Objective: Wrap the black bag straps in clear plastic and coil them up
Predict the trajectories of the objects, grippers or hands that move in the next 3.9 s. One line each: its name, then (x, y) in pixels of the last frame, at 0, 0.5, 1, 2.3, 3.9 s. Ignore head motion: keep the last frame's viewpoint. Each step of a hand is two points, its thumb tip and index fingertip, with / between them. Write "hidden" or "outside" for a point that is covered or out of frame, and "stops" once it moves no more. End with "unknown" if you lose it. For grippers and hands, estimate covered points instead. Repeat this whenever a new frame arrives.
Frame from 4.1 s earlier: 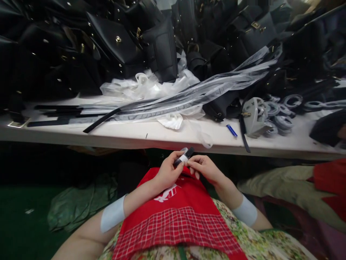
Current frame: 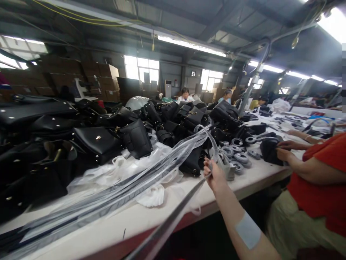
black strap in clear plastic sleeve: (190, 196) outside outside (182, 239) (187, 226)
right hand: (209, 157)/(206, 158) outside (256, 258)/outside outside (188, 232)/(181, 219)

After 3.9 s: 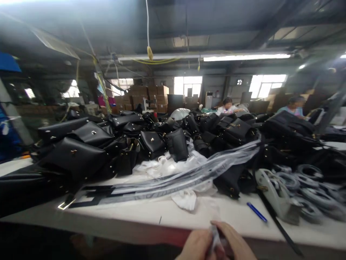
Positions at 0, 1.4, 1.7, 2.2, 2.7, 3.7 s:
black strap in clear plastic sleeve: (216, 239) (221, 240) (213, 241) (217, 238) (207, 235) (195, 245)
left hand: (209, 223)/(221, 250) (216, 242)/outside (203, 213)/(220, 243) (218, 245)/outside (198, 211)/(213, 230) (184, 224)/(190, 228)
right hand: (216, 247)/(210, 231) (230, 238)/(228, 236) outside (226, 235)/(224, 250) (216, 234)/(205, 247) (198, 245)/(196, 239)

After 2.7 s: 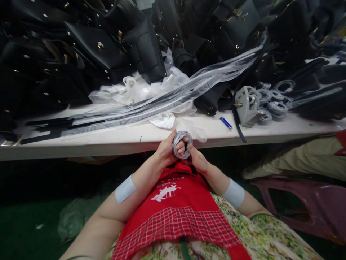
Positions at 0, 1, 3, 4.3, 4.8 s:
black strap in clear plastic sleeve: (182, 144) (171, 151) (150, 164) (172, 182) (170, 182)
white paper strip: hidden hidden (126, 76) hidden (184, 171)
left hand: (175, 130)/(188, 141) (161, 140)/(167, 142) (156, 161)/(160, 164) (174, 166)/(178, 170) (165, 162)/(175, 168)
right hand: (190, 143)/(180, 151) (173, 151)/(172, 147) (115, 67)/(126, 74) (217, 116)/(215, 112) (191, 170)/(183, 163)

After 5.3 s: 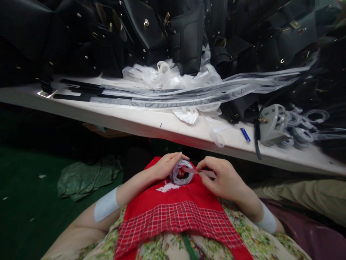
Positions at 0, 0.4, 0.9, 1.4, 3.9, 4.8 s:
black strap in clear plastic sleeve: (182, 173) (180, 172) (183, 173) (181, 171) (207, 163) (200, 153)
white paper strip: (197, 172) (182, 162) (188, 160) (186, 157) (211, 163) (200, 152)
left hand: (184, 153)/(189, 161) (183, 155)/(187, 162) (188, 164)/(188, 166) (186, 156)/(185, 163) (216, 163)/(212, 160) (200, 157)/(202, 147)
right hand: (204, 174)/(199, 173) (186, 166)/(183, 167) (187, 149)/(189, 157) (188, 153)/(185, 156) (284, 142)/(279, 147) (204, 155)/(202, 162)

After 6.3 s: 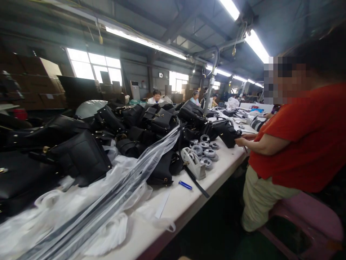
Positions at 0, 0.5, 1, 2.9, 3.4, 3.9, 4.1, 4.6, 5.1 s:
black strap in clear plastic sleeve: hidden (223, 148) (218, 153) hidden hidden hidden hidden hidden hidden

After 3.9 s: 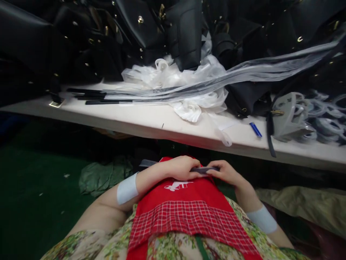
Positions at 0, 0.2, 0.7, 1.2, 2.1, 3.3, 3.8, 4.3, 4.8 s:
black strap in clear plastic sleeve: (202, 170) (200, 166) (193, 160) (201, 149) (214, 154) (217, 165) (214, 153) (213, 148) (221, 146)
left hand: (199, 175)/(198, 172) (170, 169)/(164, 172) (188, 158)/(187, 167) (186, 153)/(181, 162) (213, 150)/(218, 150) (208, 165)/(203, 164) (217, 142)/(220, 157) (216, 136)/(221, 140) (218, 126)/(226, 130)
right hand: (207, 171)/(206, 172) (228, 166)/(230, 168) (192, 166)/(189, 154) (207, 153)/(201, 150) (212, 160)/(205, 173) (218, 157)/(213, 171) (209, 160)/(205, 159) (200, 158)/(196, 160) (214, 159)/(208, 166)

